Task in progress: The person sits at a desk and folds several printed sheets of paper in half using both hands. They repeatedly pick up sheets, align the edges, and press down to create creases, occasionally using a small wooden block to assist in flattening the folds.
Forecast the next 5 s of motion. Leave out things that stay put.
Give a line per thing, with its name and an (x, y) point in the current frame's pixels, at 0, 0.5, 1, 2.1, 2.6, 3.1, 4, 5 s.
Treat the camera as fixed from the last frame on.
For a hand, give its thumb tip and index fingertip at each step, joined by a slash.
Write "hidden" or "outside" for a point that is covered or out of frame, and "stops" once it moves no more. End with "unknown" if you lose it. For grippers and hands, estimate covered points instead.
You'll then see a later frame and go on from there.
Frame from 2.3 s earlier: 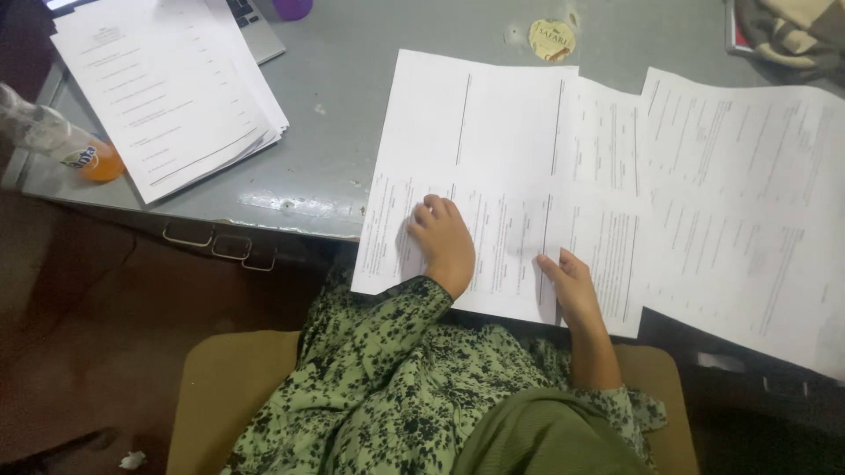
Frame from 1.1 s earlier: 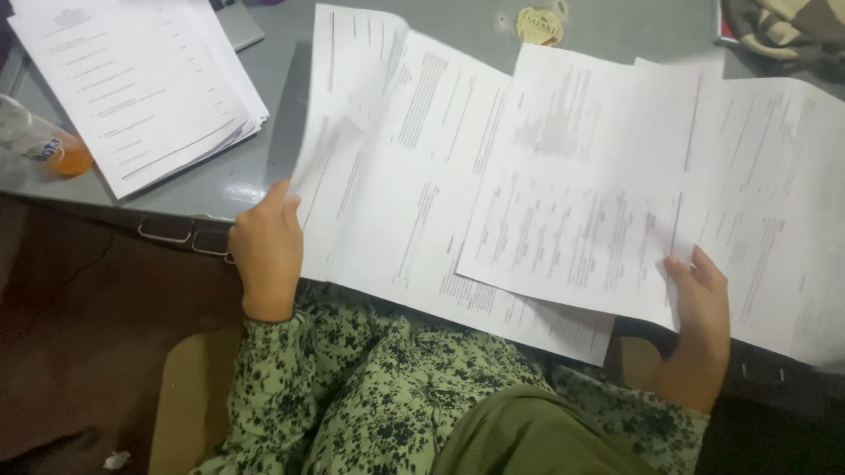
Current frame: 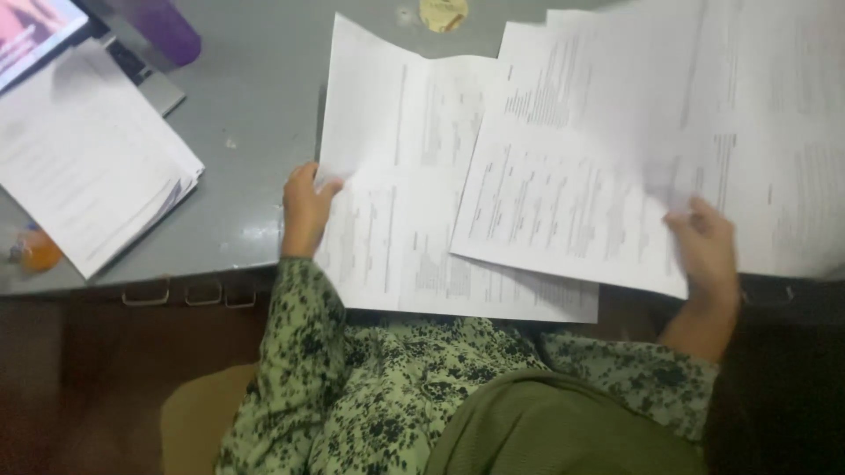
folded printed paper sheet: (588, 152) (753, 171) (673, 127) (416, 192) (372, 218) (326, 215) (325, 221) (334, 241)
large printed paper sheet: (429, 185) (326, 97) hidden (608, 94) stops
left hand: (341, 183)/(328, 173) (272, 103)/(280, 97) unknown
right hand: (667, 214)/(685, 194) (782, 206)/(821, 194) (697, 156)/(752, 163) (431, 300)/(473, 255) (407, 300)/(442, 257) (419, 298)/(429, 270) (427, 294)/(421, 287) (452, 269)/(443, 261)

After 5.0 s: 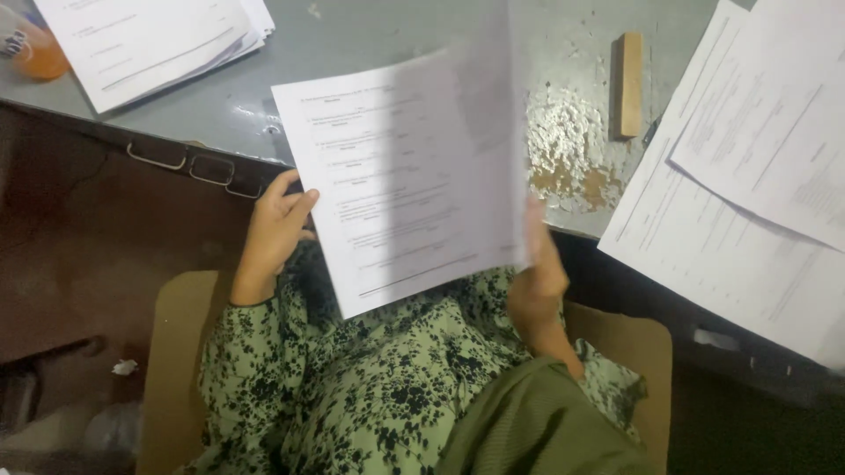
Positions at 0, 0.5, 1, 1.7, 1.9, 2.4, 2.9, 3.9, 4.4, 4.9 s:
folded printed paper sheet: (409, 178) (394, 171) (426, 149) (454, 109) (473, 118) (460, 108) (463, 103) (448, 101) (458, 96) (451, 75)
left hand: (315, 192)/(311, 173) (320, 186)/(330, 181) (341, 169)/(352, 151) (372, 159)/(355, 158) (388, 173)/(370, 163) (385, 188)/(347, 153) (410, 219)/(426, 180) (411, 219)/(436, 175) (383, 214)/(398, 167) (409, 178)/(408, 167)
right hand: (524, 254)/(517, 242) (450, 273)/(433, 235) (501, 244)/(494, 221) (574, 157)/(607, 111) (464, 198)/(454, 166) (459, 187)/(438, 158) (439, 207)/(428, 164) (546, 183)/(556, 146) (579, 146)/(586, 133) (564, 80)/(562, 55)

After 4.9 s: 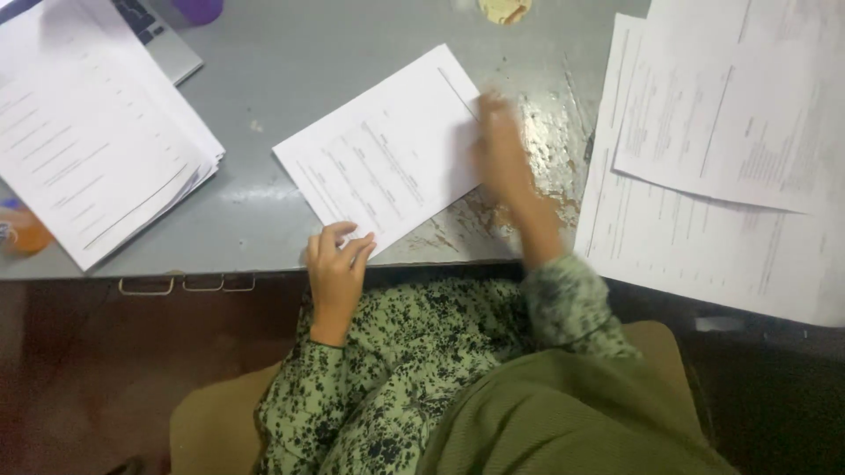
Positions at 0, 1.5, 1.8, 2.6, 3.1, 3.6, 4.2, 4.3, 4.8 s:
folded printed paper sheet: (385, 148) (393, 129) (384, 161) (306, 163) (329, 164) (375, 159) (362, 260) (362, 276) (343, 247)
small wooden block: hidden (534, 93) (560, 119) (338, 200) (411, 176) (487, 150) (552, 169) stops
left hand: (374, 247)/(371, 238) (356, 232)/(351, 198) (336, 231)/(341, 211) (344, 248)/(339, 246) (337, 245)/(338, 247) (364, 257)/(350, 237) (308, 277)/(311, 248) (307, 285)/(304, 259) (212, 277)/(187, 248)
right hand: (487, 125)/(478, 105) (503, 93)/(560, 68) (550, 128)/(570, 98) (302, 220)/(292, 203) (310, 128)/(310, 115) (466, 160)/(459, 138) (540, 211)/(524, 250) (500, 265)/(489, 303) (448, 253)/(454, 269)

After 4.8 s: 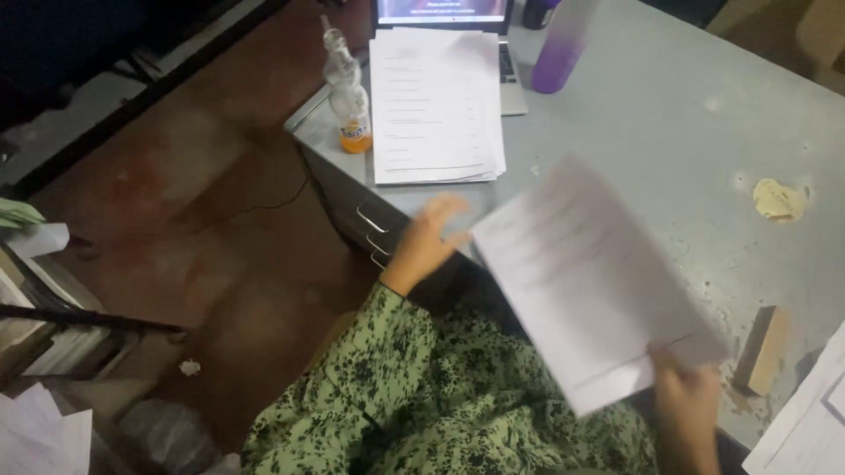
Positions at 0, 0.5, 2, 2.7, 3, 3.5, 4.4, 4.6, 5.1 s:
folded printed paper sheet: (597, 284) (466, 105) (437, 103) stops
large printed paper sheet: hidden hidden outside (737, 330) (687, 304) (659, 306) (650, 221) (616, 237) (620, 258)
small wooden block: (766, 350) (766, 350) (766, 350) (766, 350) (766, 350) (766, 350) (766, 350) (766, 350) outside
left hand: (467, 239)/(470, 210) (402, 204)/(383, 180) (385, 212)/(379, 192) (463, 319)/(461, 312) (445, 306)/(434, 296) (450, 309)/(444, 302) (446, 315)/(445, 300) (497, 334)/(483, 310) (527, 316)/(508, 299)
right hand: (653, 349)/(644, 366) (477, 188)/(494, 170) outside (599, 333)/(626, 292) (707, 411)/(725, 380) outside/(760, 416) (582, 291)/(582, 271) (705, 324)/(771, 306) outside

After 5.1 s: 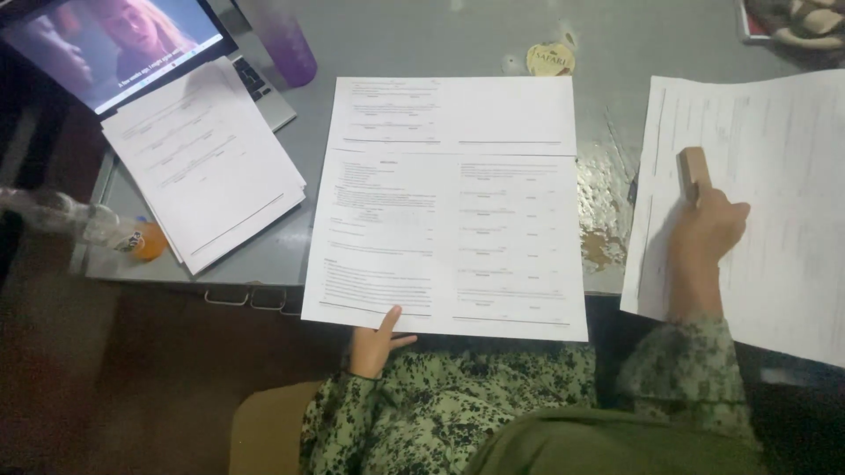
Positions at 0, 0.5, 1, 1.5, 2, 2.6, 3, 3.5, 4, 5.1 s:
large printed paper sheet: (446, 207) (451, 208) (446, 203) (445, 166) (447, 179) (446, 185) (449, 181) (446, 182) (446, 182) (448, 208)
left hand: (400, 311)/(386, 299) (434, 338)/(434, 356) (430, 322)/(431, 287) (440, 294)/(444, 280) (445, 276)/(438, 257) (466, 298)/(448, 269) (461, 303)/(451, 269) (458, 301)/(451, 267) (457, 300)/(449, 268) (413, 290)/(428, 296)
right hand: (700, 198)/(696, 192) (466, 165)/(467, 128) (469, 147)/(459, 131) (469, 116)/(458, 113) (468, 237)/(460, 231) (464, 260)/(459, 256) (466, 262)/(460, 257) (465, 262)/(459, 258) (463, 263)/(458, 258) (452, 292)/(445, 288)

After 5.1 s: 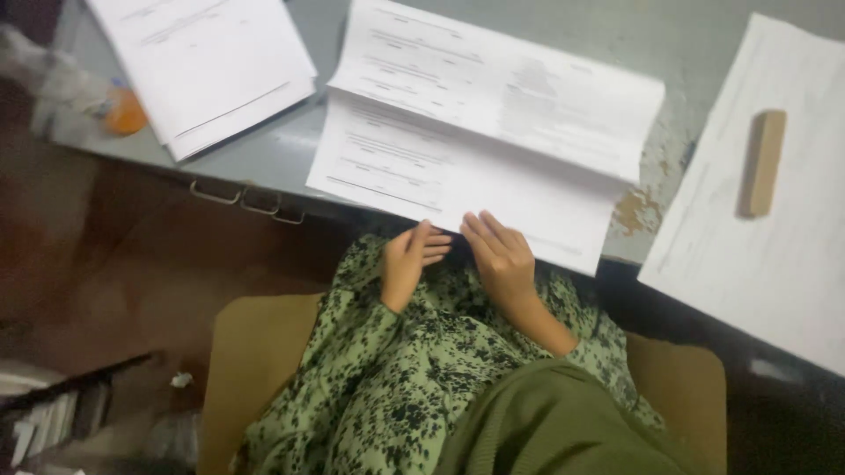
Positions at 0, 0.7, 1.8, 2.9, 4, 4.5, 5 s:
large printed paper sheet: (486, 136) (522, 138) (518, 134) (507, 120) (503, 105) (498, 93) (494, 98)
left hand: (428, 221)/(440, 230) (432, 120)/(413, 108) (429, 126)/(415, 116) (429, 124)/(411, 110) (415, 96)/(400, 79) (409, 87)/(394, 70) (403, 84)/(388, 68)
right hand: (470, 231)/(464, 225) (449, 196)/(448, 154) (443, 196)/(449, 153) (533, 156)/(560, 119) (567, 156)/(587, 118) (566, 150)/(585, 113) (568, 143)/(584, 104)

